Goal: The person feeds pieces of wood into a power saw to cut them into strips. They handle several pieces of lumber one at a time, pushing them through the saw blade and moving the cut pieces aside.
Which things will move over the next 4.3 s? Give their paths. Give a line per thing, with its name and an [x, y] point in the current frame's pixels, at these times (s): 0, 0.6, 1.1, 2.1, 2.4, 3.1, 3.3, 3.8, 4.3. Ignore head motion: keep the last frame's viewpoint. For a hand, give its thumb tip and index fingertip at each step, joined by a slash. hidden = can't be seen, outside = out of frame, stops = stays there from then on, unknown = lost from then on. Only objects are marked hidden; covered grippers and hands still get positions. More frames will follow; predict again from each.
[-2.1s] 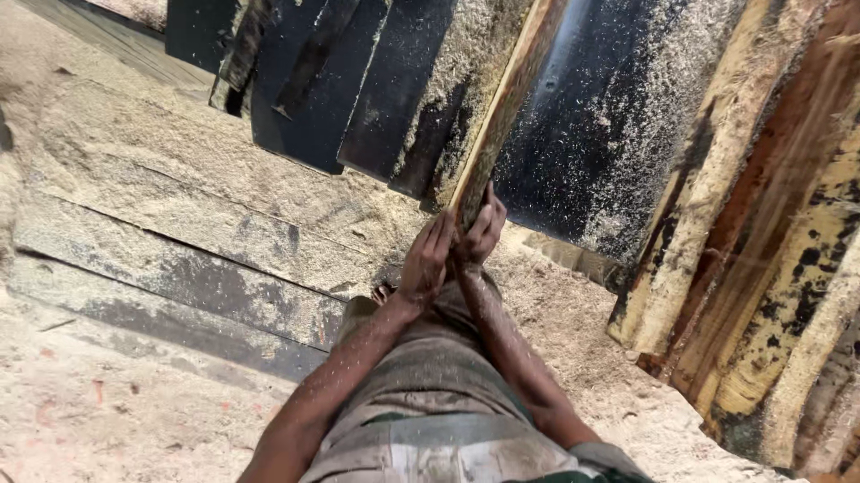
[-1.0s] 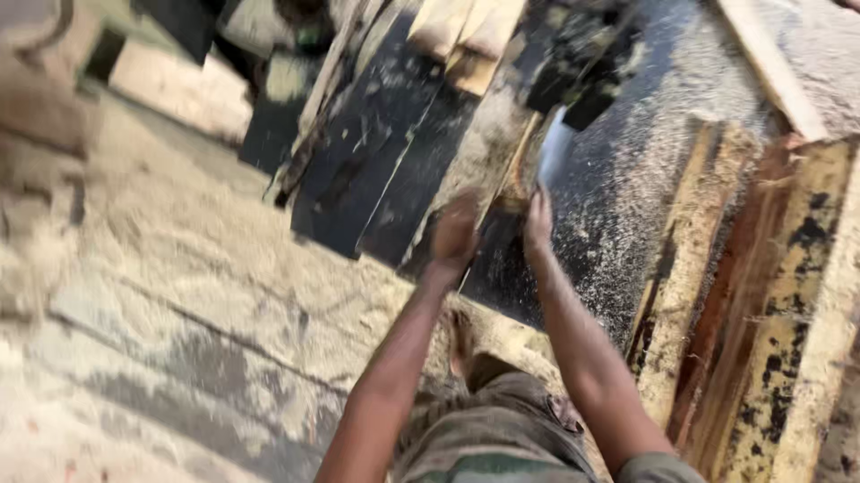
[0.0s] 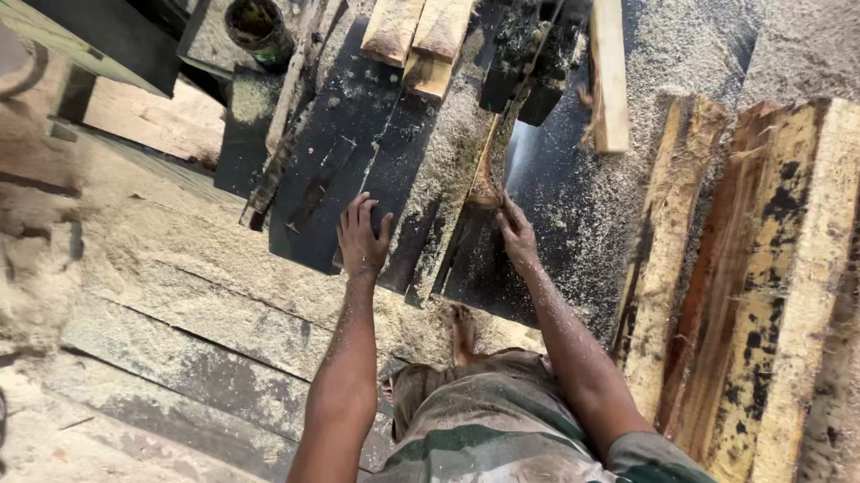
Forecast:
bark-edged wood slab: [494, 148] [489, 153] [481, 157] [505, 115] [504, 108] [506, 103] stops
left hand: [390, 217]/[373, 206] [385, 215]/[371, 205] [380, 218]/[367, 208] [407, 166]/[393, 155] [406, 160]/[392, 149] [409, 153]/[393, 143] stops
right hand: [498, 221]/[504, 198] [496, 209]/[499, 196] [492, 210]/[494, 202] [517, 163]/[518, 154] [514, 155]/[516, 144] [518, 146]/[518, 136] stops

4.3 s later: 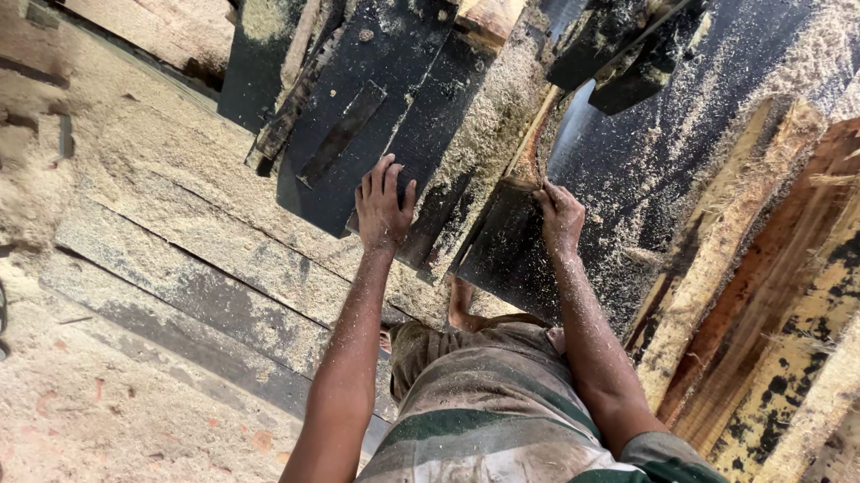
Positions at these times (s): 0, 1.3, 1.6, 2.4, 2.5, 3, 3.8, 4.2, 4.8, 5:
bark-edged wood slab: [536, 133] [558, 117] [564, 124] [546, 292] [556, 312] [591, 377] [605, 245] [660, 157] [644, 105] [646, 81]
left hand: [412, 181]/[398, 166] [414, 183]/[400, 168] [412, 195]/[400, 183] [361, 441]/[352, 424] [372, 465]/[366, 449] [485, 463]/[480, 467] [514, 390]/[503, 383] [572, 277]/[554, 299] [577, 208]/[559, 219] [601, 157]/[580, 161]
right hand: [539, 191]/[544, 180] [570, 145]/[569, 138] [580, 157]/[582, 148] [550, 358]/[569, 347] [529, 349]/[571, 344] [493, 452]/[559, 435] [544, 372]/[576, 332] [592, 253]/[629, 220] [600, 187]/[629, 157] [620, 145]/[644, 116]

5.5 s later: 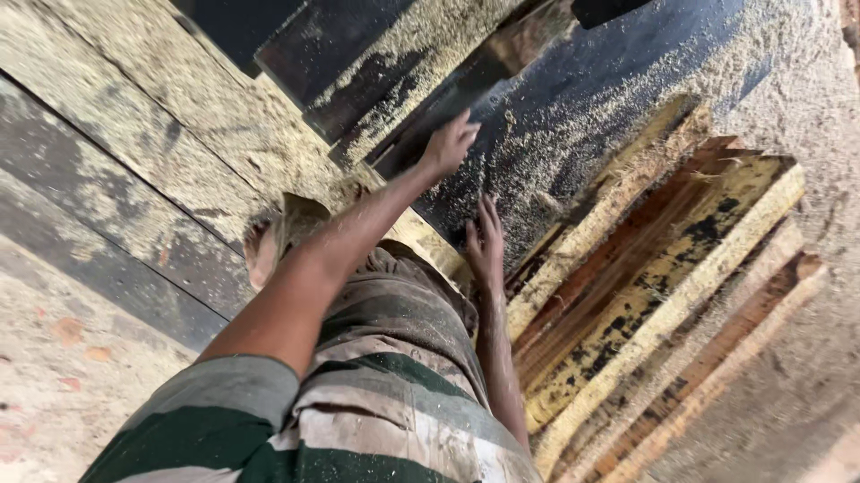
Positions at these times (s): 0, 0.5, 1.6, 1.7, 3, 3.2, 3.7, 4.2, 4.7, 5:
bark-edged wood slab: [533, 35] [560, 51] [283, 359] [295, 381] outside outside hidden hidden hidden hidden
thick knobby pale timber piece: [607, 215] [607, 215] [607, 215] [607, 215] [607, 215] [607, 215] [513, 264] [573, 195] [519, 162] [535, 136]
left hand: [473, 128]/[470, 107] [283, 284]/[277, 259] [106, 376]/[98, 358] [112, 375]/[98, 363] [207, 245]/[200, 238] [201, 300]/[187, 289] [326, 313]/[315, 295] [480, 270]/[474, 253] [426, 298]/[417, 275] [449, 266]/[441, 246]
right hand: [468, 222]/[481, 198] [483, 208]/[535, 212] [272, 388]/[273, 355] [287, 387]/[280, 363] [509, 478]/[504, 464] [470, 380]/[459, 368] [478, 363]/[464, 348] [503, 294]/[492, 283] [449, 265]/[506, 245] [467, 223]/[527, 209]

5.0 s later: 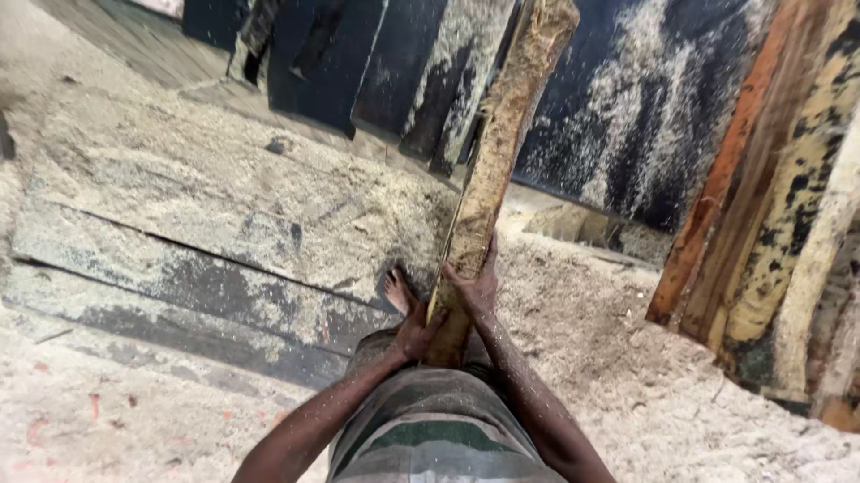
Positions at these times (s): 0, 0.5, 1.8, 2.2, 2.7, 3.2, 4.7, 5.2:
thick knobby pale timber piece: [494, 161] [509, 97] outside outside outside outside outside [545, 94]
left hand: [443, 312]/[434, 295] [456, 261]/[437, 240] [533, 101]/[512, 59] [508, 103]/[516, 73] [522, 88]/[522, 59] [435, 69]/[428, 43] [427, 143]/[409, 117] [455, 255]/[445, 238]
right hand: [442, 260]/[498, 228] [456, 216]/[503, 186] [547, 47]/[559, 46] [549, 53]/[566, 44] [556, 52]/[574, 48] [558, 50]/[578, 48] [599, 205]/[644, 202] [514, 139]/[559, 126]

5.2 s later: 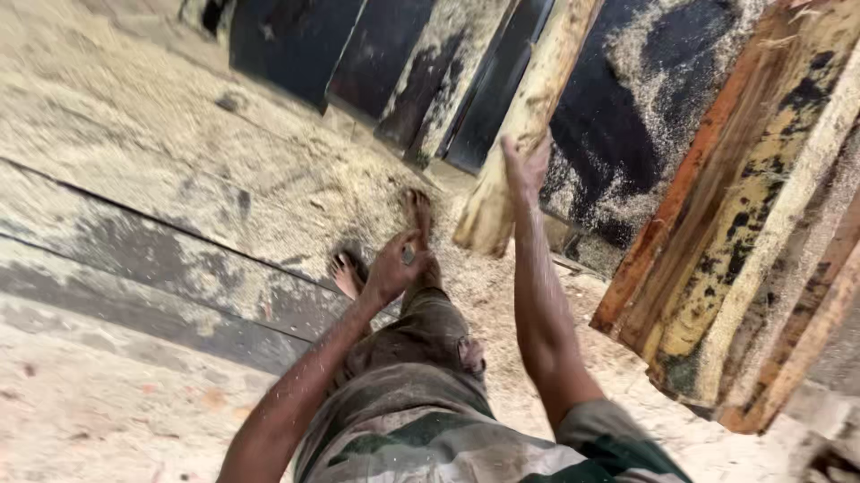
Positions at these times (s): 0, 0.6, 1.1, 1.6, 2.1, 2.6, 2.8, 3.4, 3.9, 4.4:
thick knobby pale timber piece: [540, 94] [405, 156] [413, 81] [529, 24] [560, 76] [575, 70] [580, 65] [587, 66] [584, 68] [581, 70]
left hand: [429, 266]/[419, 243] [370, 292]/[357, 289] [405, 252]/[364, 177] [481, 174]/[463, 91] [450, 205]/[466, 176] [451, 200]/[471, 175] [456, 199]/[472, 175] [454, 204]/[475, 171] [450, 202]/[472, 171] [447, 206]/[470, 173]
right hand: [501, 141]/[550, 130] [361, 244]/[420, 212] [381, 172]/[441, 152] [476, 92]/[531, 85] [501, 184]/[524, 169] [510, 181]/[530, 167] stops

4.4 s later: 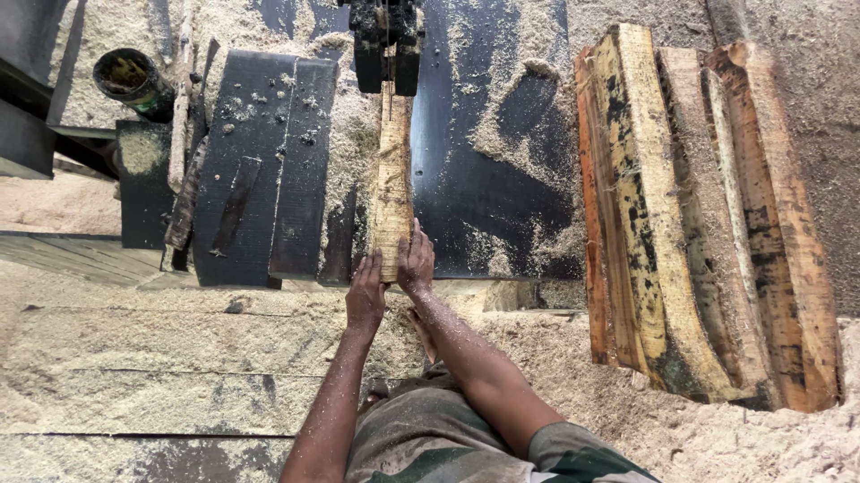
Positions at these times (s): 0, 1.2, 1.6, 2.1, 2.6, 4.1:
thick knobby pale timber piece: [394, 148] [382, 167] [380, 167] [375, 163] [378, 160] [392, 149]
left hand: [380, 283]/[378, 251] [373, 300]/[368, 267] [371, 298]/[367, 266] [369, 297]/[363, 266] [370, 294]/[366, 262] [371, 275]/[366, 243]
right hand: [405, 237]/[420, 219] [395, 253]/[410, 236] [394, 251]/[408, 234] [389, 252]/[404, 233] [393, 247]/[406, 228] [394, 234]/[411, 218]

